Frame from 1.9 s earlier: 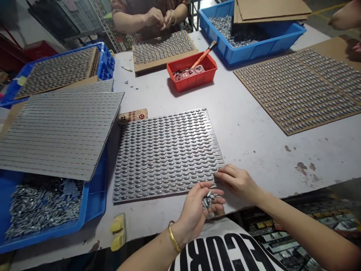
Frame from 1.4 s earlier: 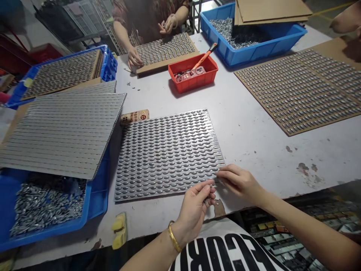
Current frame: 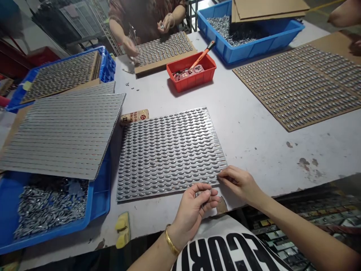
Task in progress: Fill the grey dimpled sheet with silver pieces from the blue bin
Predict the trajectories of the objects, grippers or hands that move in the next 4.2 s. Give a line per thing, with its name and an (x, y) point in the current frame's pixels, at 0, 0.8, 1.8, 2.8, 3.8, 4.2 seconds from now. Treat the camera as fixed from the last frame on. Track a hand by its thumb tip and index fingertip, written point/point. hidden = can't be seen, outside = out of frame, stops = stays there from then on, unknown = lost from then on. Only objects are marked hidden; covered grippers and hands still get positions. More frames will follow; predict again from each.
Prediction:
handful of small silver pieces: (201, 196) (208, 196) (209, 203) (203, 182) (194, 144) (194, 138)
left hand: (211, 190)/(209, 188) (211, 188)/(211, 182) (217, 193)/(215, 191) (212, 175)/(211, 178) (198, 135)/(200, 135) (200, 128)/(200, 130)
right hand: (224, 177)/(220, 179) (220, 189)/(214, 183) (230, 185)/(221, 182) (219, 180)/(212, 178) (204, 110)/(202, 112) (205, 109)/(202, 113)

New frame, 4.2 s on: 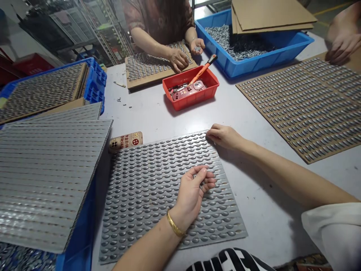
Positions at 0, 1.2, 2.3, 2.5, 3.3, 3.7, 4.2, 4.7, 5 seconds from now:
handful of small silver pieces: (200, 181) (200, 169) (203, 165) (206, 167) (208, 172) (207, 171) (203, 174) (200, 171) (203, 170)
left hand: (207, 170)/(207, 169) (206, 163)/(204, 158) (206, 157)/(206, 152) (210, 159)/(211, 151) (214, 163)/(217, 160) (216, 165)/(219, 158) (212, 159)/(213, 161) (210, 159)/(207, 160) (213, 159)/(210, 159)
right hand: (210, 135)/(206, 138) (212, 140)/(207, 143) (218, 148)/(211, 147) (213, 159)/(206, 157) (218, 164)/(210, 159) (217, 163)/(209, 160) (215, 145)/(209, 146) (217, 150)/(211, 147) (218, 162)/(211, 162)

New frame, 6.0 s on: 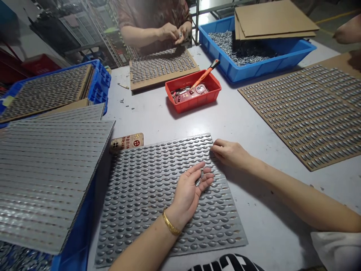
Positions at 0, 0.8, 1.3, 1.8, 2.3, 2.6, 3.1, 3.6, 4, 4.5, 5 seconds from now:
handful of small silver pieces: (200, 178) (206, 180) (203, 181) (203, 179) (208, 180) (203, 181) (203, 185) (203, 182) (209, 186) (207, 186) (207, 185)
left hand: (203, 171)/(204, 165) (211, 173)/(214, 166) (212, 176)/(210, 170) (203, 168)/(207, 165) (209, 169)/(213, 163) (206, 167)/(207, 169) (211, 174)/(211, 168) (213, 172)/(209, 173) (217, 174)/(220, 173) (218, 182)/(215, 174) (212, 177)/(211, 171)
right hand: (215, 151)/(213, 154) (219, 173)/(210, 170) (219, 155)/(213, 156) (219, 158)/(212, 158) (212, 172)/(207, 174) (223, 159)/(218, 159) (220, 158)/(214, 161) (218, 170)/(212, 168) (222, 177)/(213, 172) (224, 164)/(215, 164) (222, 166)/(215, 165)

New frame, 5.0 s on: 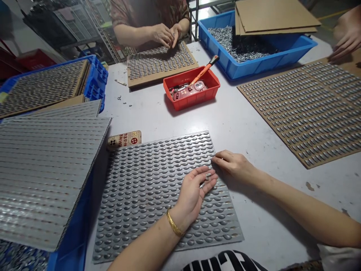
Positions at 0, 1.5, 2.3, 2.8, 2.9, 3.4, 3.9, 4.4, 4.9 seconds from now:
handful of small silver pieces: (204, 182) (205, 189) (205, 184) (207, 191) (207, 191) (206, 189) (207, 189) (203, 193) (204, 192)
left hand: (209, 175)/(208, 169) (213, 178)/(210, 177) (216, 177)/(211, 175) (217, 189)/(215, 180) (216, 189)/(213, 181) (202, 173)/(208, 174) (197, 168)/(207, 169) (199, 178)/(204, 177) (199, 176)/(204, 176)
right hand: (220, 163)/(213, 162) (221, 168)/(213, 168) (220, 175)/(217, 174) (225, 172)/(219, 171) (225, 171)/(216, 171) (223, 173)/(215, 170) (219, 186)/(214, 188) (227, 176)/(219, 176) (227, 177)/(218, 176)

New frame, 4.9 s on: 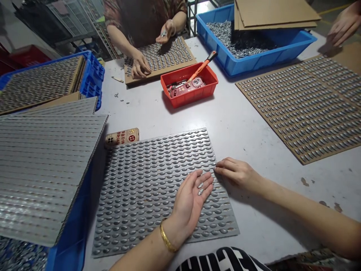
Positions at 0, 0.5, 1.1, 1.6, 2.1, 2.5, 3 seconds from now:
handful of small silver pieces: (200, 188) (206, 191) (200, 196) (200, 193) hidden hidden hidden
left hand: (196, 173)/(201, 173) (200, 170)/(209, 169) (197, 178)/(202, 176) (194, 173)/(201, 172) (191, 169)/(204, 170) (174, 182)/(181, 180) (155, 200)/(162, 195)
right hand: (224, 173)/(215, 173) (215, 193)/(207, 193) (225, 178)/(217, 179) (224, 178)/(216, 178) (214, 201)/(206, 201) (226, 184)/(217, 183) (225, 185)/(216, 183)

